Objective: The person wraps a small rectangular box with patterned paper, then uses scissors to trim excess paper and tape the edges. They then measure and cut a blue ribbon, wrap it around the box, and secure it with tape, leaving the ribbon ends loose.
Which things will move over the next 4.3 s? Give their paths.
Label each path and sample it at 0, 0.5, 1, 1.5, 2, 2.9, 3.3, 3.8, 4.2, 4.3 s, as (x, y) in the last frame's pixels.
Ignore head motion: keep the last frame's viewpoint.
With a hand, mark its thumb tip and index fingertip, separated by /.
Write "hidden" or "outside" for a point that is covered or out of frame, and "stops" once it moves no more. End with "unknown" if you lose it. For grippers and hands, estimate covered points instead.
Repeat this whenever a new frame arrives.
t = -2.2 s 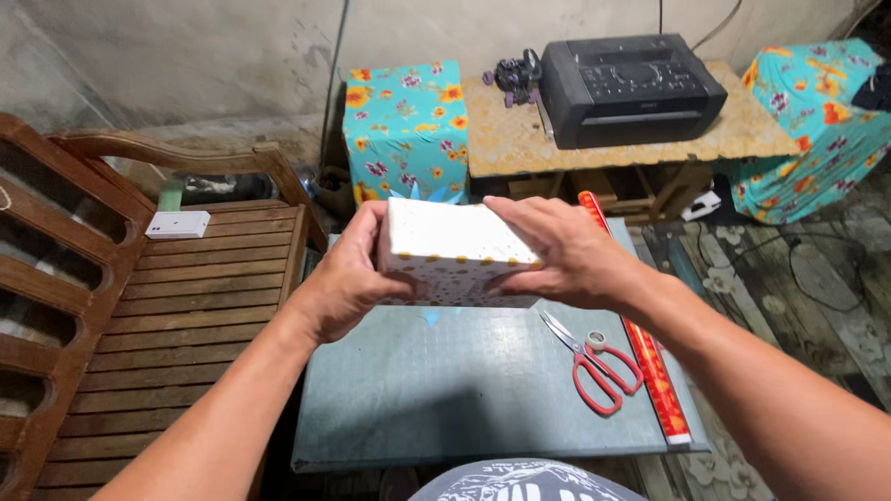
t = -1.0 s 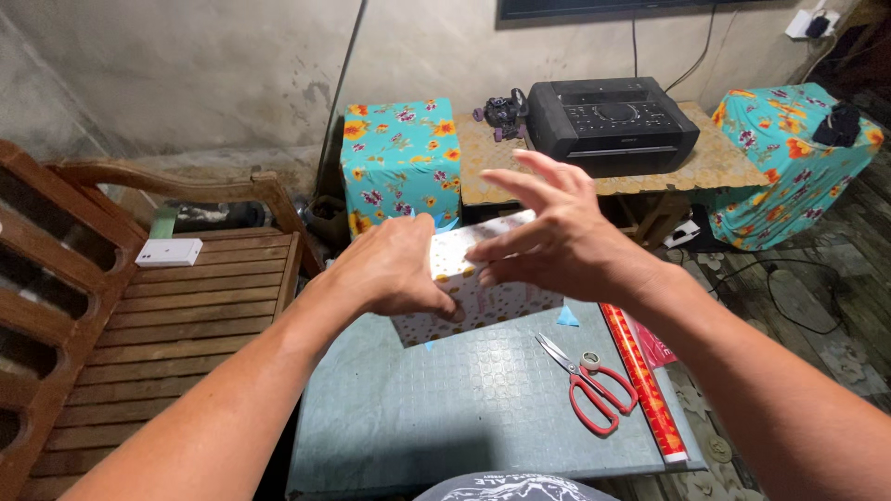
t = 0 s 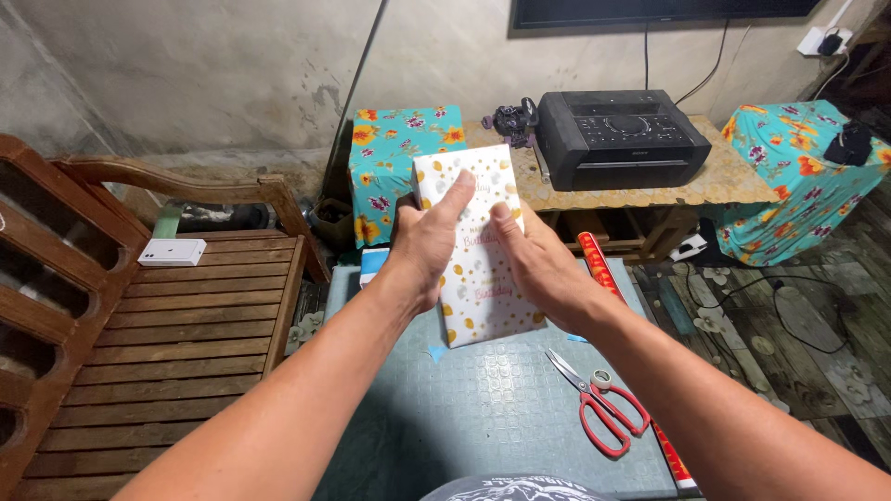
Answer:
small box in white birthday paper: (479, 245) (463, 235) (479, 255) (499, 216) (479, 258) (455, 246) (494, 252) (498, 239) (491, 260) (487, 272)
left hand: (466, 173)/(475, 190) (442, 176)/(380, 161) (461, 226)/(459, 187) (434, 190)/(429, 147) (432, 241)/(428, 227) (406, 226)/(402, 221) (448, 217)/(419, 186) (412, 189)/(418, 202) (398, 189)/(438, 223) (394, 192)/(424, 228)
right hand: (503, 206)/(476, 216) (505, 233)/(499, 198) (517, 244)/(498, 209) (577, 189)/(536, 190) (518, 253)/(533, 182) (538, 226)/(537, 209) (560, 205)/(535, 211) (576, 214)/(559, 201) (570, 213)/(537, 211) (576, 208)/(542, 216)

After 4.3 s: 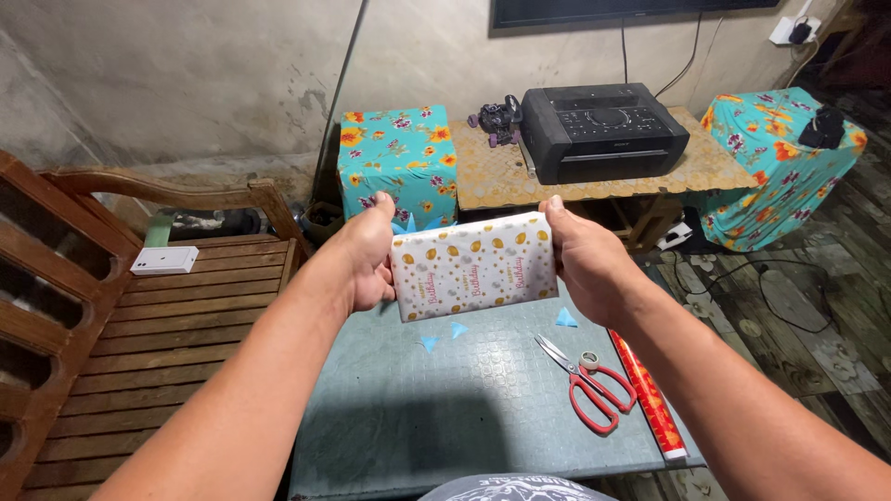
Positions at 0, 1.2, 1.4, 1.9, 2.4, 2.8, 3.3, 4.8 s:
small box in white birthday paper: (475, 266) (509, 232) (489, 246) (437, 209) (448, 210) (448, 188) (475, 248) (475, 328)
left hand: (379, 191)/(410, 226) (481, 215)/(462, 241) (467, 189)/(458, 155) (390, 168)/(465, 166) (358, 154)/(458, 158) (449, 175)/(448, 164) (462, 221)/(438, 243) (419, 316)/(437, 330)
right hand: (558, 198)/(525, 208) (598, 157)/(495, 172) (582, 154)/(465, 182) (481, 203)/(451, 149) (557, 166)/(484, 199) (522, 182)/(440, 230) (521, 199)/(461, 225) (515, 302)/(512, 308)

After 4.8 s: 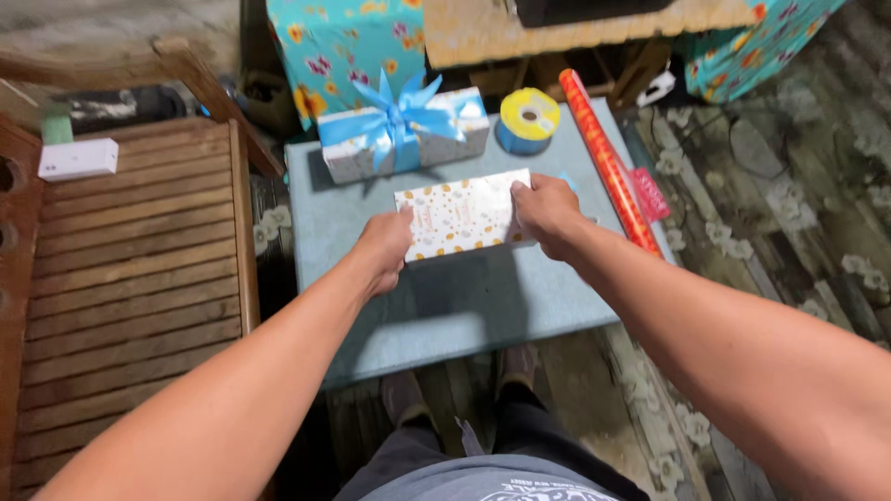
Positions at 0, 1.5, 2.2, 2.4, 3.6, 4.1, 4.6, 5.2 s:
small box in white birthday paper: (465, 216) (441, 243) stops
spool of blue ribbon: (528, 121) (528, 121) (530, 131) (540, 123) (491, 227) (471, 222) (528, 208) (548, 218)
left hand: (408, 206)/(428, 220) (415, 239)/(381, 233) (418, 240)/(378, 229) (419, 239)/(379, 219) (398, 226)/(378, 218) (412, 228)/(402, 222) (397, 228)/(392, 231) (395, 242)/(386, 245)
right hand: (518, 186)/(513, 192) (508, 164)/(524, 137) (530, 158)/(531, 135) (538, 152)/(540, 127) (514, 248)/(490, 236) (458, 269)/(497, 180) (578, 181)/(512, 196) (574, 189)/(532, 200)

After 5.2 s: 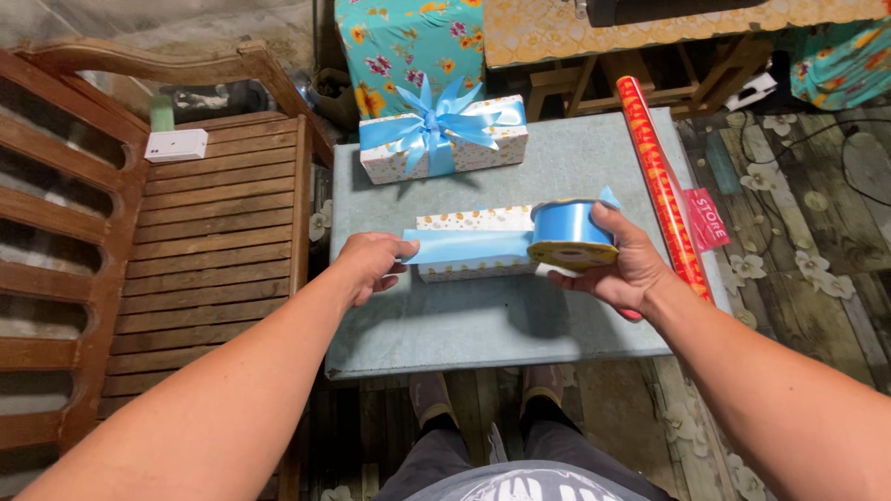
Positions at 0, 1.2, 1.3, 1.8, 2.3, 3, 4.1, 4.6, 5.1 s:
spool of blue ribbon: (572, 235) (562, 210) (558, 208) (524, 248) (575, 262) (568, 232) (554, 243) (547, 274) (533, 284)
left hand: (416, 245)/(409, 247) (501, 202)/(506, 165) (499, 216)/(514, 195) (480, 230)/(475, 235) (457, 229)/(460, 235) (415, 247)/(409, 251) (488, 244)/(496, 215) (492, 275)/(491, 279) (474, 270)/(478, 276)
right hand: (598, 209)/(560, 213) (598, 177)/(539, 183) (598, 172)/(535, 180) (575, 212)/(521, 215) (611, 210)/(560, 225) (574, 206)/(556, 233) (562, 215)/(546, 234) (583, 214)/(523, 266) (598, 235)/(519, 245)

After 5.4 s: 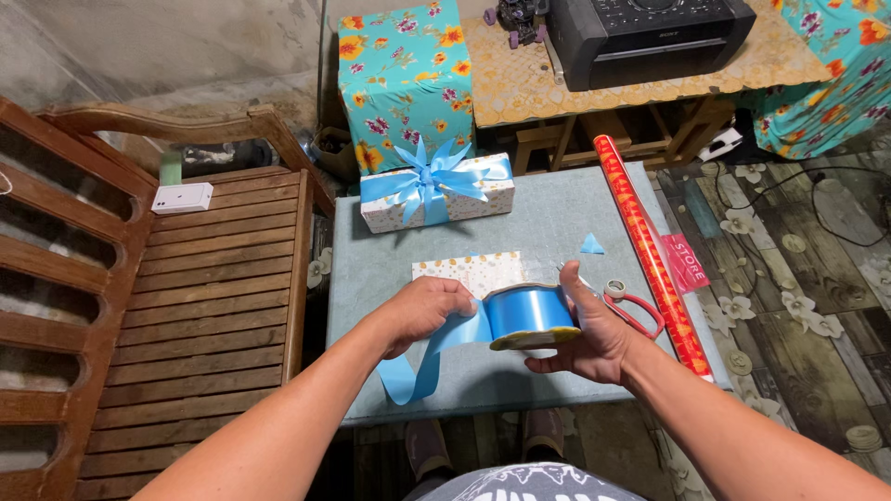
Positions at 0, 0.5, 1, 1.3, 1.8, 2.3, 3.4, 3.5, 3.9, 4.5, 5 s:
spool of blue ribbon: (530, 317) (536, 298) (558, 307) (571, 302) (570, 287) (551, 275) (559, 277) (559, 278) (562, 281) (556, 272) (546, 280)
left hand: (469, 311)/(474, 316) (441, 304)/(443, 311) (465, 280)/(464, 288) (444, 298)/(444, 307) (444, 294)/(447, 299) (439, 299)/(437, 299) (410, 304)/(410, 306) (409, 303)/(411, 305) (407, 304)/(410, 307) (413, 295)/(420, 255) (496, 314)/(501, 293)
right hand: (576, 266)/(516, 302) (556, 277)/(530, 276) (600, 275)/(547, 285) (591, 271)/(564, 280) (589, 253)/(565, 271) (570, 243)/(539, 259) (550, 254)/(544, 260) (552, 255)/(545, 262) (548, 263)/(555, 263) (549, 252)/(542, 256) (547, 259)/(535, 244)

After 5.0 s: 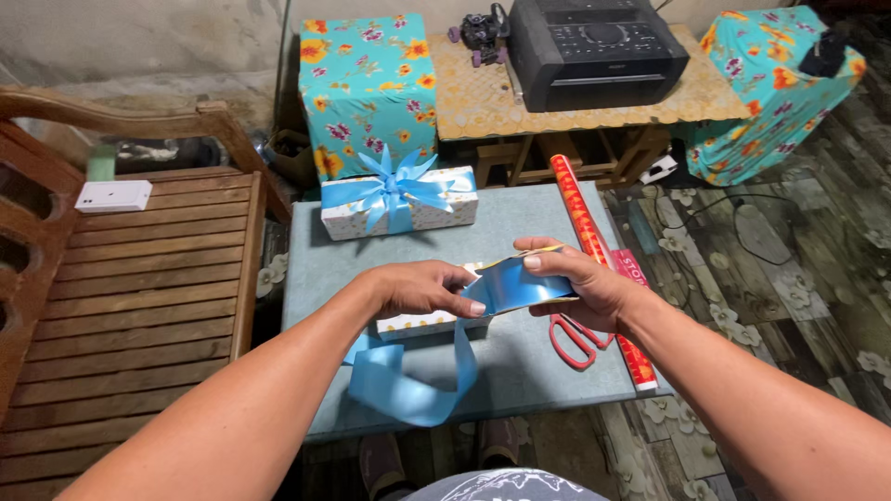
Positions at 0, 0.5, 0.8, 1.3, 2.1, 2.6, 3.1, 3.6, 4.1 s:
spool of blue ribbon: (528, 281) (514, 311) (535, 307) (526, 299) (526, 284) (522, 281) (528, 278) (557, 252) (557, 277)
left hand: (481, 313)/(483, 295) (473, 301)/(472, 305) (464, 289)/(462, 294) (436, 304)/(434, 308) (389, 305)/(384, 306) (377, 308)/(372, 310) (381, 303)/(378, 276) (512, 267)/(512, 247) (503, 283)/(505, 271)
right hand: (532, 260)/(516, 247) (557, 278)/(503, 292) (562, 286)/(528, 294) (545, 271)/(528, 281) (529, 273)/(525, 267) (524, 255)/(512, 266) (522, 262)/(527, 256) (568, 226)/(535, 230) (589, 245)/(543, 254)

